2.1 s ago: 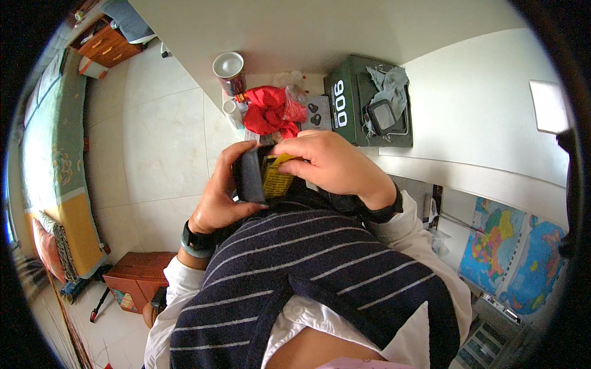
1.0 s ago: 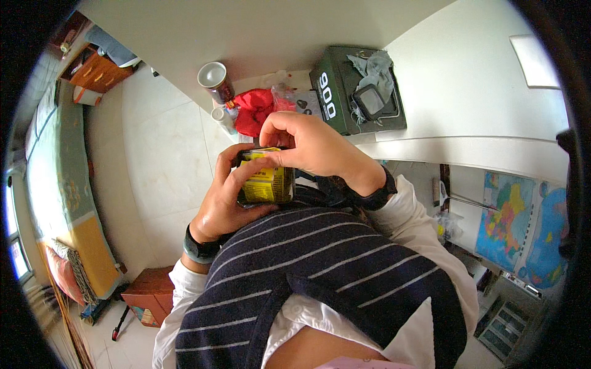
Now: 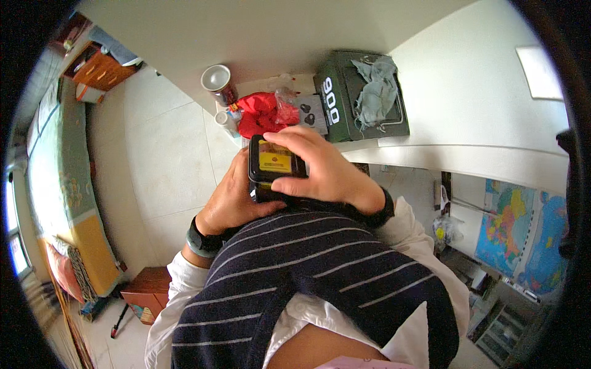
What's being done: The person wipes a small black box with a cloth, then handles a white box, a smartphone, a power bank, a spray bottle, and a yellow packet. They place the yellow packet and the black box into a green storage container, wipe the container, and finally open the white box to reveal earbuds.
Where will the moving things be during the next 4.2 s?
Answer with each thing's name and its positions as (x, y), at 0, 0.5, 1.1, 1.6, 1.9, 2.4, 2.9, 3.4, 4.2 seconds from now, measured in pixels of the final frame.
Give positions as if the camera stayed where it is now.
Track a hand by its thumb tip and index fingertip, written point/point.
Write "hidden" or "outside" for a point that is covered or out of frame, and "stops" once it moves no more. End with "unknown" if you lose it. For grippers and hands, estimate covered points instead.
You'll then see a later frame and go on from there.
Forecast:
small black square tin: (270, 184) (274, 192) (274, 194) (271, 175) (265, 171) (196, 125) (212, 76) stops
black tin lid with clear window: (274, 157) (280, 169) (276, 177) (271, 158) (262, 156) (174, 124) (205, 69) stops
yellow packets: (274, 159) (282, 167) (275, 175) (269, 158) (260, 155) (173, 124) (204, 69) stops
grey cloth: (375, 92) (375, 92) (375, 92) (375, 92) (377, 84) (373, 72) (376, 81) (416, 79) (365, 55)
left hand: (280, 207)/(264, 148) (278, 210)/(252, 138) (275, 211)/(268, 162) (273, 199)/(260, 151) (267, 192)/(249, 149) (198, 143)/(163, 111) (214, 90)/(189, 53) (269, 126)/(272, 101) (352, 143)/(338, 92)
right hand: (279, 184)/(270, 133) (287, 197)/(278, 149) (282, 199)/(272, 158) (357, 96)/(366, 82) (374, 89)/(380, 86) (346, 90)/(352, 80) (357, 102)/(366, 89) (401, 76)/(410, 78) (340, 66)/(338, 55)

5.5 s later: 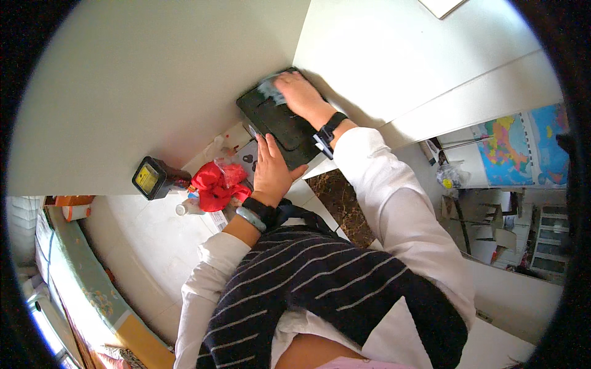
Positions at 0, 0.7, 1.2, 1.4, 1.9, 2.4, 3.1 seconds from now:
grey cloth: (272, 89) (338, 173) (344, 129) (322, 136) (337, 121) (309, 222) hidden
dark green container lid: (282, 115) (282, 115) (282, 115) (288, 116) (288, 99) (243, 187) (231, 188)
left hand: (304, 167)/(265, 135) (301, 167)/(264, 133) (303, 168)/(266, 135) (304, 168)/(267, 135) (306, 166)/(266, 133) (214, 199)/(208, 183) (230, 194)/(202, 178)
right hand: (286, 90)/(279, 82) (341, 160)/(339, 164) (315, 106)/(319, 104) (318, 104)/(321, 103) (318, 85)/(328, 85) (286, 195)/(301, 190) (223, 174)/(223, 161)

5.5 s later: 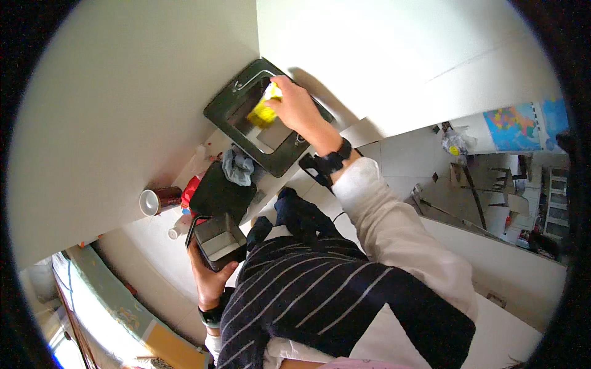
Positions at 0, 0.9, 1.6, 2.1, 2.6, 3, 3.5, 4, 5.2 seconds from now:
small black square tin: (220, 242) (240, 250) (226, 258) (221, 256) (224, 267) (217, 280) (212, 275) (214, 266) (205, 275)
black tin lid with clear window: (193, 229) (218, 222) (201, 235) (197, 233) (196, 250) (193, 264) (189, 260) (180, 247) (196, 276)
yellow packets: (265, 107) (247, 121) stops
white soft packet with blue tab: (273, 135) (273, 135) (283, 132) (257, 112) (187, 188) (150, 206) (152, 204) (145, 229) (145, 229)
left hand: (237, 263)/(200, 231) (254, 274)/(224, 237) (236, 291)/(208, 249) (232, 294)/(206, 245) (233, 308)/(201, 255) (229, 316)/(201, 271) (224, 313)/(197, 270) (223, 303)/(187, 258) (230, 304)/(168, 276)
right hand: (271, 97)/(277, 82) (268, 147)/(273, 145) (282, 121)/(283, 118) (281, 103)/(276, 96) (202, 185)/(201, 179) (158, 194)/(163, 196) (160, 192)/(172, 192) (182, 238)/(184, 240) (227, 308)/(176, 245)

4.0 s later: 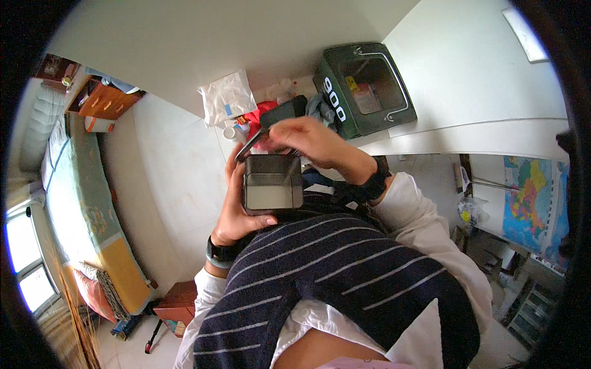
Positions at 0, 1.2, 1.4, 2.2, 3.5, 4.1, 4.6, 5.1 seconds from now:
small black square tin: (273, 183) (274, 180) (289, 178) (471, 239) (490, 205) (486, 198) hidden hidden
black tin lid with clear window: (252, 144) (274, 173) (288, 173) (478, 238) (491, 204) (487, 198) hidden hidden
left hand: (276, 221)/(252, 158) (285, 224)/(241, 156) (289, 217)/(244, 139) (436, 235)/(437, 221) (507, 183)/(502, 179) (506, 184)/(502, 180) (506, 190)/(502, 186) (477, 223)/(474, 214)
right hand: (273, 132)/(263, 138) (297, 221)/(286, 125) (300, 216)/(311, 137) (474, 247)/(471, 239) (492, 206)/(488, 207) (486, 201)/(484, 203) (462, 188)/(459, 188) (437, 176)/(436, 179)

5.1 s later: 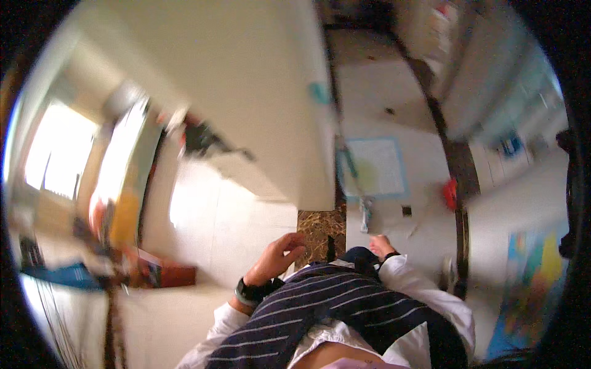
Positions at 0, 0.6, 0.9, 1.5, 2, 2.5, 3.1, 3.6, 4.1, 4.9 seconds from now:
grey cloth: (237, 136) (237, 136) (237, 136) (237, 125) (199, 112) (196, 106) (195, 141) (210, 98) (208, 126) (207, 101)
dark green container lid: (206, 136) (206, 136) (206, 136) (220, 135) (201, 119) (201, 116) (198, 118) (193, 122) (187, 117) (195, 121)
left hand: (305, 248)/(307, 237) (237, 214)/(238, 210) (215, 184)/(219, 183) (211, 147)/(214, 145) (189, 141)/(194, 120) (190, 141)/(195, 122) (179, 121)/(191, 119) (171, 119)/(182, 120) (170, 123)/(177, 123) (176, 121)/(188, 119)
right hand: (371, 236)/(371, 240) (244, 197)/(246, 199) (231, 175)/(234, 170) (224, 128)/(224, 122) (189, 113)/(186, 106) (183, 113)/(180, 104) (186, 136)/(183, 136) (196, 104)/(196, 99) (191, 128)/(191, 124) (186, 113)/(188, 98)

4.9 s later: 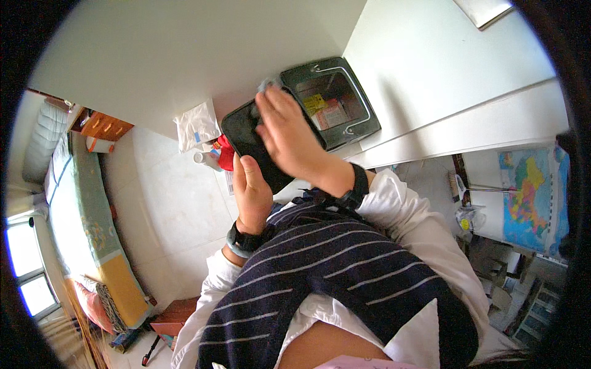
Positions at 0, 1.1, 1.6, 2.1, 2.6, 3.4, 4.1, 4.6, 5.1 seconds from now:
grey cloth: (266, 94) (320, 69) (278, 79) (298, 107) (322, 114) (360, 127) (316, 147) (372, 132) (355, 144)
dark green container lid: (272, 140) (326, 165) (308, 191) (305, 131) (301, 76) (314, 96) (322, 92) (322, 91) (300, 89)
left hand: (244, 156)/(254, 140) (314, 165)/(310, 159) (310, 163)/(308, 158) (307, 165)/(306, 160) (271, 84)/(284, 85) (288, 90)/(281, 88) (298, 90)/(294, 88) (299, 91)/(293, 86) (270, 98)/(275, 98)
right hand: (259, 130)/(258, 96) (315, 70)/(322, 66) (284, 87)/(280, 81) (307, 117)/(301, 111) (298, 104)/(293, 101) (366, 136)/(368, 130) (325, 164)/(317, 158) (368, 147)/(368, 145) (360, 156)/(357, 144)

